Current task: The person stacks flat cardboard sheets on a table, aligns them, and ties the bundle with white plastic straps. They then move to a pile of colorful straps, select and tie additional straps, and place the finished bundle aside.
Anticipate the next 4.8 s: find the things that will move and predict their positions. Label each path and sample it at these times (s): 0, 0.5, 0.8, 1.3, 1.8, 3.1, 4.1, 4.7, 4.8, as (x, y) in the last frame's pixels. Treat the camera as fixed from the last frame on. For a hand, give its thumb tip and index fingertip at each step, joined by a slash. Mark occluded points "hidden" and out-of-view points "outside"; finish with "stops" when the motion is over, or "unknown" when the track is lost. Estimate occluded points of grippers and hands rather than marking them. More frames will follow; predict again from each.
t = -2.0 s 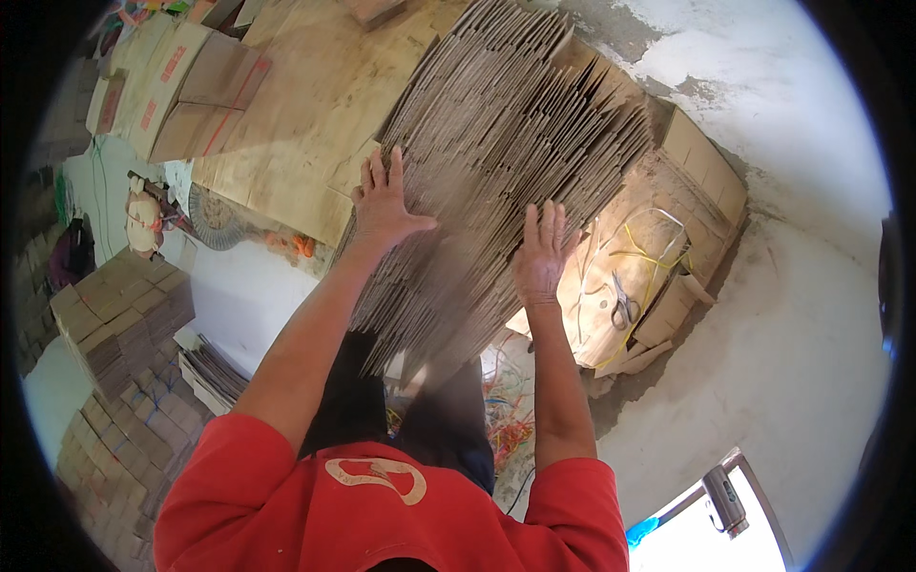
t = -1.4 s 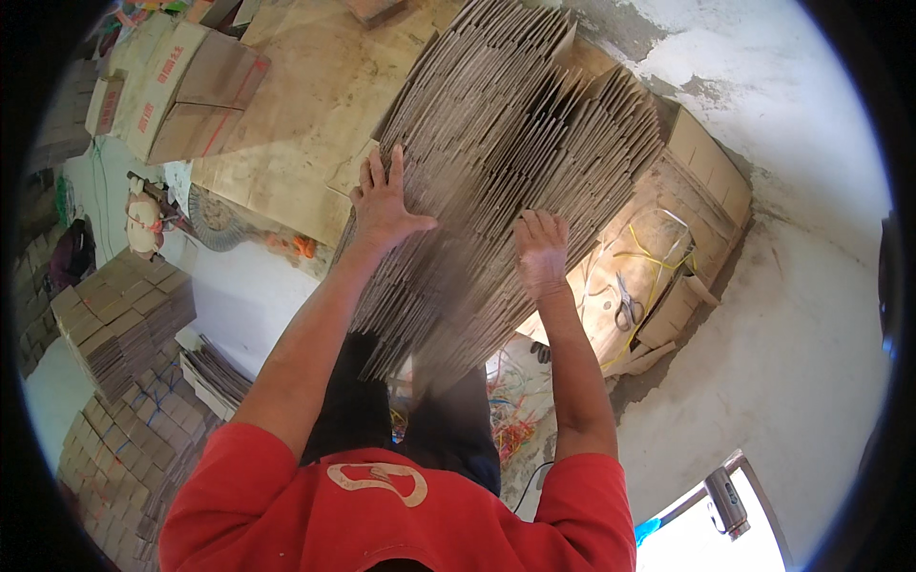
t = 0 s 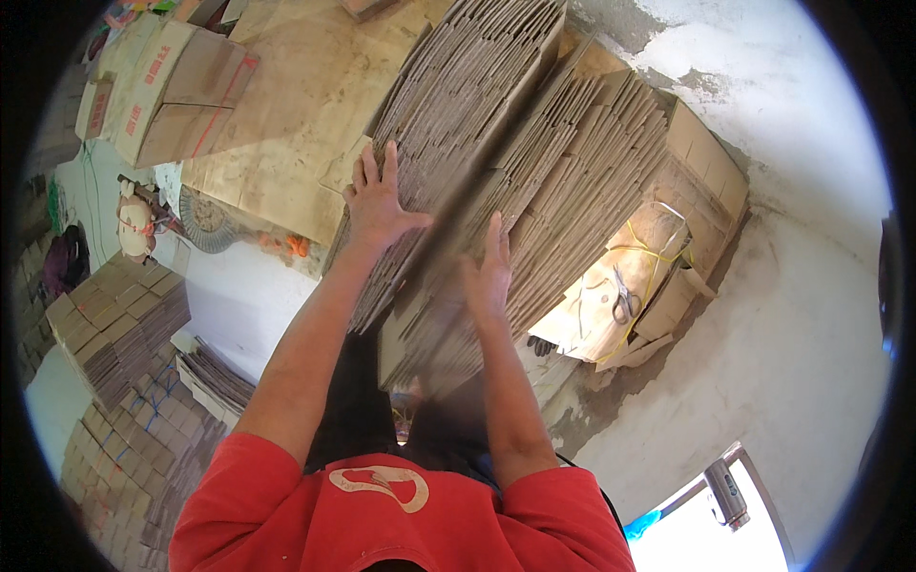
stack of flat cardboard sheets: (490, 189) (494, 197) (493, 194) (492, 197) (489, 196) (494, 194) (470, 188) (472, 175) (478, 177)
left hand: (424, 220)/(388, 143) (438, 228)/(413, 151) (433, 224)/(410, 148) (431, 226)/(410, 148) (431, 226)/(409, 147) (431, 224)/(421, 149) (408, 181)/(389, 156) (368, 150)/(383, 141) (384, 150)/(402, 144)
right hand: (468, 256)/(504, 213) (443, 246)/(479, 201) (470, 252)/(502, 215) (453, 248)/(481, 222) (460, 257)/(500, 223) (483, 253)/(511, 219) (538, 234)/(538, 230) (552, 236)/(530, 223) (551, 238)/(530, 226)

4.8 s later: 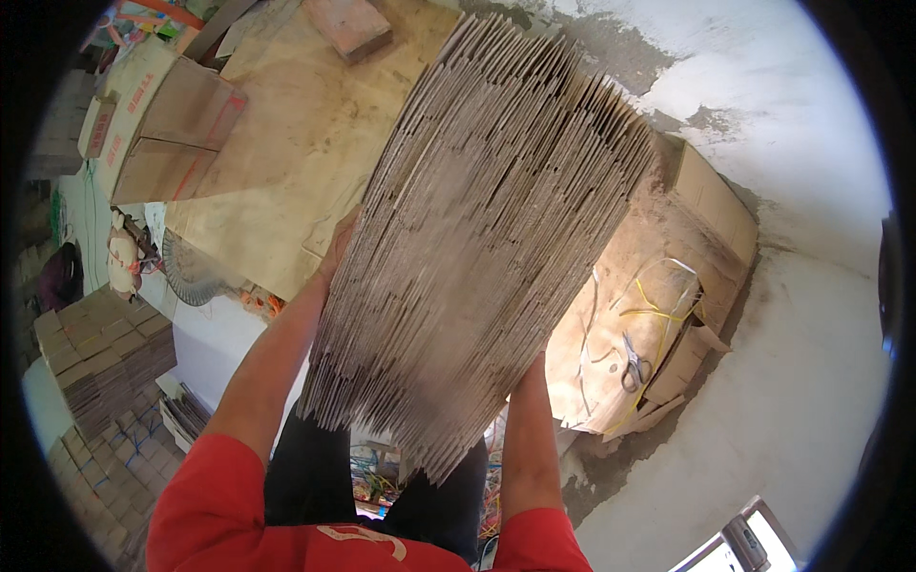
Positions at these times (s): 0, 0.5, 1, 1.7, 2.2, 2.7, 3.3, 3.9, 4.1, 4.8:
stack of flat cardboard sheets: (469, 240) (456, 276) (510, 184) (493, 190) (500, 181) (481, 224) (480, 197) (490, 193) (475, 183) (475, 187)
left hand: (363, 211)/(384, 204) (313, 256)/(323, 245) (390, 111)/(413, 112) (413, 114)/(425, 135) (455, 125)/(436, 119) (474, 137)/(423, 103) (453, 206)/(423, 116) unknown
right hand: (551, 303)/(527, 292) (551, 355)/(529, 331) (613, 225)/(581, 215) (605, 217)/(569, 208) (582, 212)/(566, 206) (573, 201)/(568, 200) (553, 199)/(589, 183) (556, 220)/(564, 196) (529, 208)/(531, 178) (544, 234)/(564, 191)

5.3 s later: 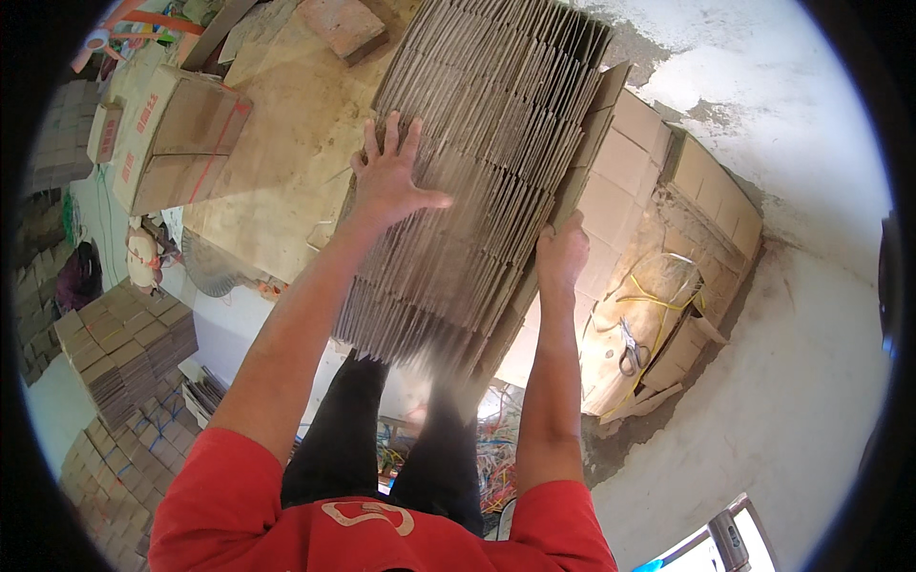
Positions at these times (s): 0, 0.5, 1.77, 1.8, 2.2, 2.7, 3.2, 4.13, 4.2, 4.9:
stack of flat cardboard sheets: (472, 186) (466, 185) (470, 189) (473, 192) (472, 193) (487, 205) (463, 244) (473, 237) (473, 238) (460, 274)
left hand: (449, 210)/(415, 122) (441, 203)/(409, 118) (441, 206)/(409, 122) (442, 207)/(409, 122) (443, 204)/(410, 117) (384, 128)/(408, 129) (349, 220)/(361, 220) (457, 146)/(432, 118) (457, 141)/(435, 124) (419, 230)/(405, 187)
right hand: (550, 229)/(572, 215) (541, 184)/(565, 172) (549, 234)/(598, 217) (540, 230)/(589, 210) (523, 215)/(584, 196) (585, 218)/(568, 203) (568, 304)/(552, 286) (572, 191)/(558, 182) (574, 191)/(557, 179) (529, 256)/(537, 239)

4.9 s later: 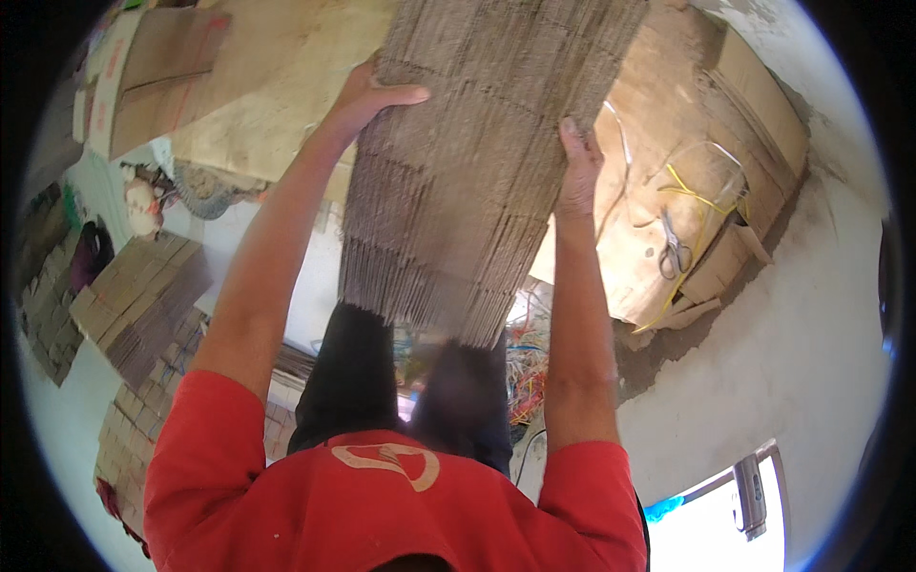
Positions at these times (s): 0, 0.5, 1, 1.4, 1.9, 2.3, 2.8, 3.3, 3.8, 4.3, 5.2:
stack of flat cardboard sheets: (479, 143) (451, 141) (450, 132) (446, 130) (454, 135) (485, 96) (497, 90) (500, 85) (503, 85) (491, 81) (482, 79)
left hand: (424, 91)/(406, 52) (412, 100)/(389, 53) (416, 102)/(391, 57) (420, 104)/(394, 55) (413, 105)/(380, 54) (411, 89)/(369, 50) (416, 97)/(396, 47) (404, 96)/(389, 47) (401, 93)/(389, 51) (391, 89)/(385, 53) (385, 86)/(382, 52)
right hand: (562, 121)/(570, 107) (549, 126)/(547, 113) (491, 130)/(533, 75) (324, 375)/(310, 337) (324, 323)/(333, 294) (347, 381)/(348, 369) (694, 112)/(685, 115) (658, 56)/(668, 62) (661, 60)/(670, 52) (655, 45)/(669, 32) (628, 19)/(647, 14)

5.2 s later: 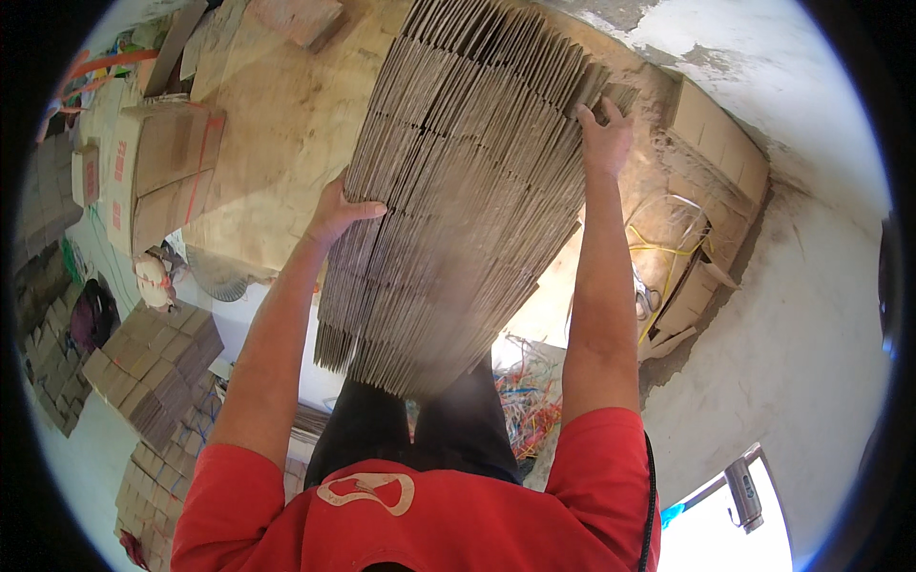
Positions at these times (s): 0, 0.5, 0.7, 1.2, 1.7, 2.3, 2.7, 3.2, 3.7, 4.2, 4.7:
right hand: (585, 109)/(603, 96) (560, 93)/(587, 100) (560, 97)/(587, 100) (575, 95)/(585, 86) (565, 92)/(580, 79) (540, 77)/(558, 81) (556, 83)/(543, 46) (549, 81)/(537, 62) (548, 73)/(527, 49) (543, 73)/(500, 42) (541, 68)/(512, 44)

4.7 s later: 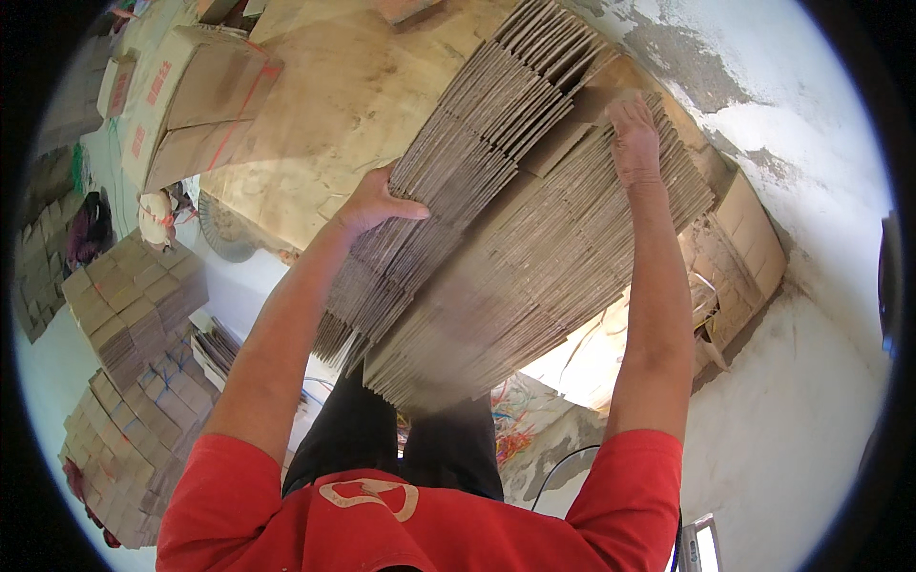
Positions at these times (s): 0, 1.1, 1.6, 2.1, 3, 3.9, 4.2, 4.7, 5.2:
stack of flat cardboard sheets: (508, 222) (507, 225) (508, 225) (509, 228) (517, 243) (513, 228) (500, 222) (501, 215) (518, 220)
white plastic strap: hidden hidden (361, 167) (361, 167) (361, 167) (361, 167) (397, 162) (430, 136) (473, 57)
left hand: (425, 212)/(421, 158) (428, 218)/(420, 162) (424, 211)/(413, 160) (430, 215)/(422, 162) (456, 226)/(445, 170) (443, 230)/(438, 185) (382, 164)/(384, 168) (411, 112)/(415, 119) (469, 79)/(478, 85)
right hand: (620, 125)/(602, 93) (613, 104)/(589, 66) (601, 95)/(566, 51) (585, 85)/(554, 47) (662, 276)/(688, 264) (432, 249)/(435, 197) (430, 248)/(439, 211) (425, 247)/(437, 219) (422, 245)/(435, 220)

